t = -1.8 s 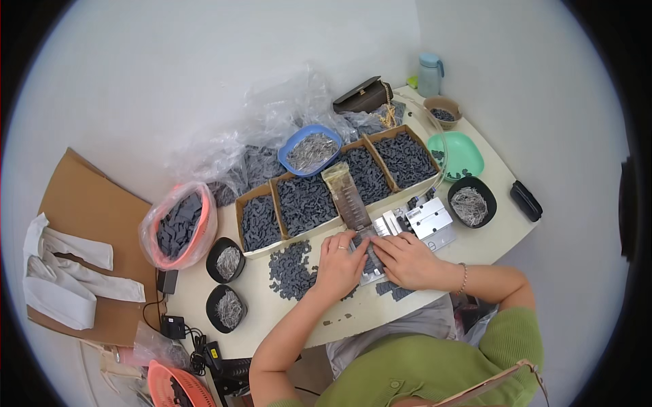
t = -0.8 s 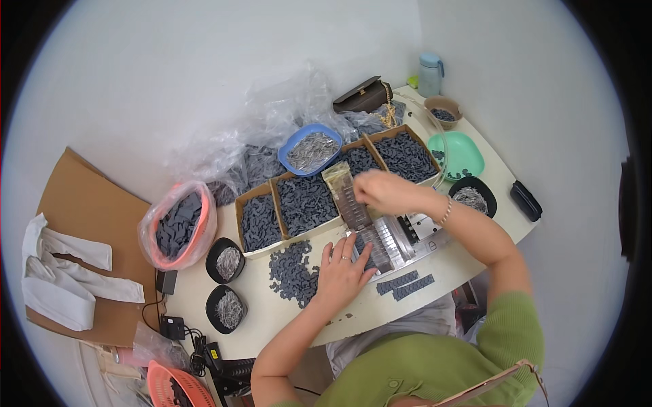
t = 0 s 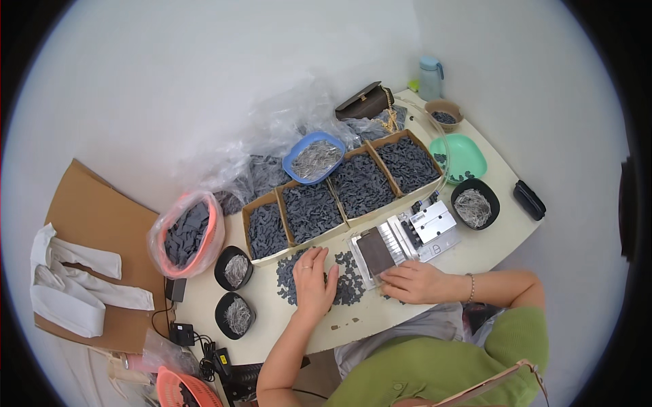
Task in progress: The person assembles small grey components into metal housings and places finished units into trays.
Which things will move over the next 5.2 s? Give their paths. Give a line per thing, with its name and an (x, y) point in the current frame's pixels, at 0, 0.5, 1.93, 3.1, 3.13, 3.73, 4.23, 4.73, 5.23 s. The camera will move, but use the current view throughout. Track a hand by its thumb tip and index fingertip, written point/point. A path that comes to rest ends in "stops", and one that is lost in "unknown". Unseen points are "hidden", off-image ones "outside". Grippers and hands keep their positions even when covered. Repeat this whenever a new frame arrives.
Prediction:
hinged jig lid with taped end: (375, 252) (376, 252) (351, 203) stops
left hand: (336, 269)/(326, 251) (354, 282)/(354, 267) (265, 232)/(264, 231) (318, 227)/(319, 222) (319, 228)/(320, 223) (302, 213)/(306, 210) (372, 277)/(374, 267) (339, 264)/(341, 257) (371, 275)/(373, 260)
right hand: (396, 291)/(386, 286) (395, 279)/(384, 276) (403, 188)/(398, 184) (389, 282)/(379, 274) (389, 283)/(379, 275) (379, 191)/(378, 186) (381, 249)/(373, 246) (388, 277)/(376, 267) (377, 241)/(370, 238)

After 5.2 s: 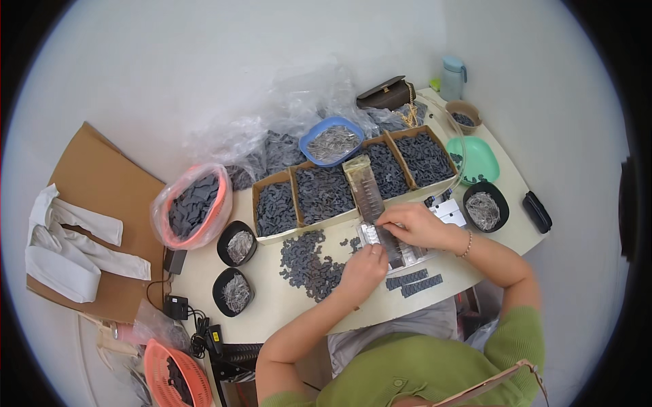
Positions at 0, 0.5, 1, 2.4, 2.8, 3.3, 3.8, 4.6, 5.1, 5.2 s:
left hand: (376, 264)/(380, 250) (344, 271)/(348, 259) (337, 251)/(335, 248) (348, 290)/(318, 242) (340, 265)/(335, 249) (352, 246)/(352, 241) (365, 237)/(366, 233) (367, 257)/(372, 249) stops
right hand: (387, 231)/(380, 227) (347, 242)/(344, 239) (383, 258)/(380, 245) (352, 268)/(344, 268) (383, 230)/(379, 227) (386, 247)/(381, 240) (390, 253)/(379, 245) (384, 246)/(382, 240) (381, 251)/(379, 244) (381, 251)/(379, 244)

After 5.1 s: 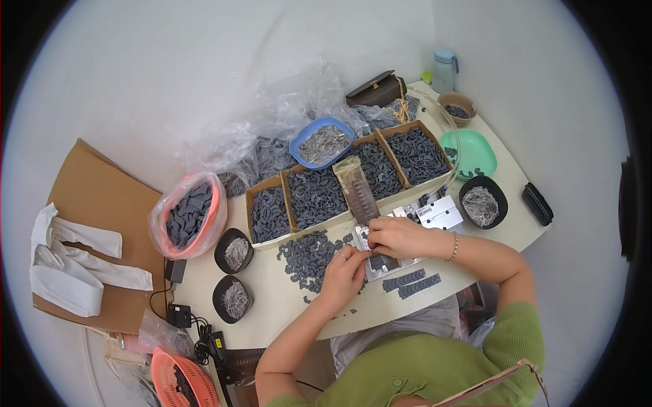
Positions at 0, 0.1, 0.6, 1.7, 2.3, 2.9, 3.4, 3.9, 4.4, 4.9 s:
left hand: (362, 262)/(369, 253) (362, 262)/(369, 253) (362, 259)/(370, 250) (349, 265)/(351, 252) (348, 238)/(347, 235) (361, 257)/(368, 240) (360, 259)/(368, 241) (299, 269)/(300, 254) (238, 293)/(234, 291) (265, 275)/(264, 276)
right hand: (377, 252)/(375, 245) (376, 252)/(374, 245) (377, 245)/(373, 238) (374, 239)/(371, 235) (382, 247)/(373, 241) (481, 165)/(479, 155) (467, 152)/(467, 149) (399, 219)/(392, 214) (383, 245)/(370, 237) (478, 209)/(478, 204)

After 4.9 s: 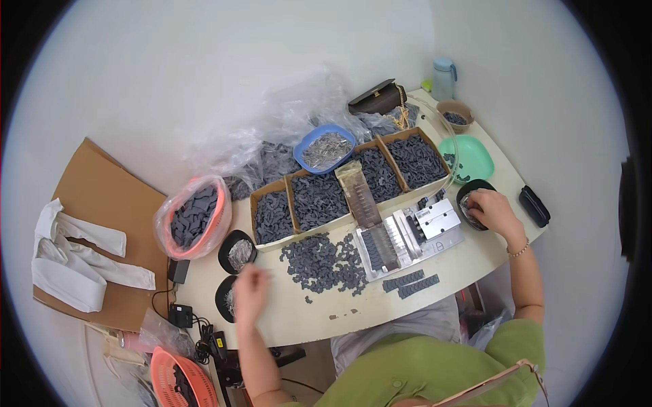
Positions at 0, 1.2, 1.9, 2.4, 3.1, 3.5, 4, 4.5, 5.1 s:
left hand: (267, 276)/(266, 277) (387, 282)/(386, 264) (243, 254)/(240, 252) (240, 258)/(234, 259) (380, 257)/(379, 253) (389, 275)/(383, 254) (380, 265)/(366, 237) (390, 268)/(377, 238) (381, 280)/(384, 250)
right hand: (474, 212)/(474, 207) (406, 279)/(397, 261) (387, 261)/(383, 229) (336, 162)/(335, 156) (332, 144)/(335, 141) (373, 225)/(377, 221) (382, 244)/(380, 232) (395, 247)/(385, 234) (393, 245)/(378, 229)

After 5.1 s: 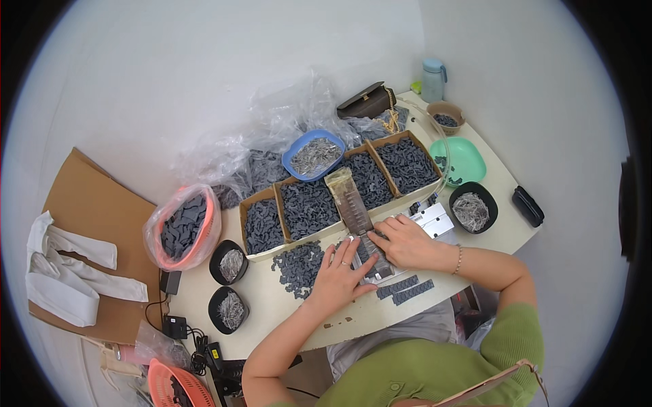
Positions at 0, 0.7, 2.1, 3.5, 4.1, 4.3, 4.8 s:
left hand: (375, 287)/(377, 256) (374, 279)/(368, 251) (380, 293)/(365, 259) (369, 248)/(367, 247) (368, 266)/(367, 259) (373, 270)/(371, 265) (336, 262)/(334, 257)
right hand: (387, 251)/(371, 235) (396, 265)/(382, 246) (380, 258)/(376, 247) (346, 181)/(341, 165) (363, 192)/(356, 182) (360, 192)/(354, 182) (344, 191)/(342, 172)

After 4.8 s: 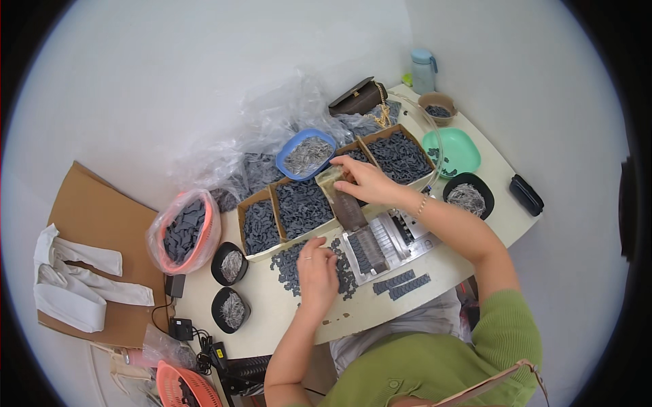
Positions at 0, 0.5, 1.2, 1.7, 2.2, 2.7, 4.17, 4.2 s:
hinged jig lid with taped end: (341, 198) (368, 249) (343, 198) stops
strip of grey links: (360, 254) (360, 254) (360, 254) (363, 257) (385, 282) hidden hidden hidden
left hand: (333, 258)/(330, 254) (310, 265)/(307, 264) (353, 250)/(349, 247) (360, 250)/(359, 240) (365, 274)/(364, 267) (284, 238)/(284, 230) (271, 226)/(268, 221) (271, 226)/(268, 221)
right hand: (337, 188)/(334, 169) (388, 290)/(376, 281) (348, 190)/(340, 168) (403, 151)/(398, 142) (399, 167)/(393, 163) (412, 157)/(404, 158) (383, 243)/(367, 234) (383, 243)/(367, 234)

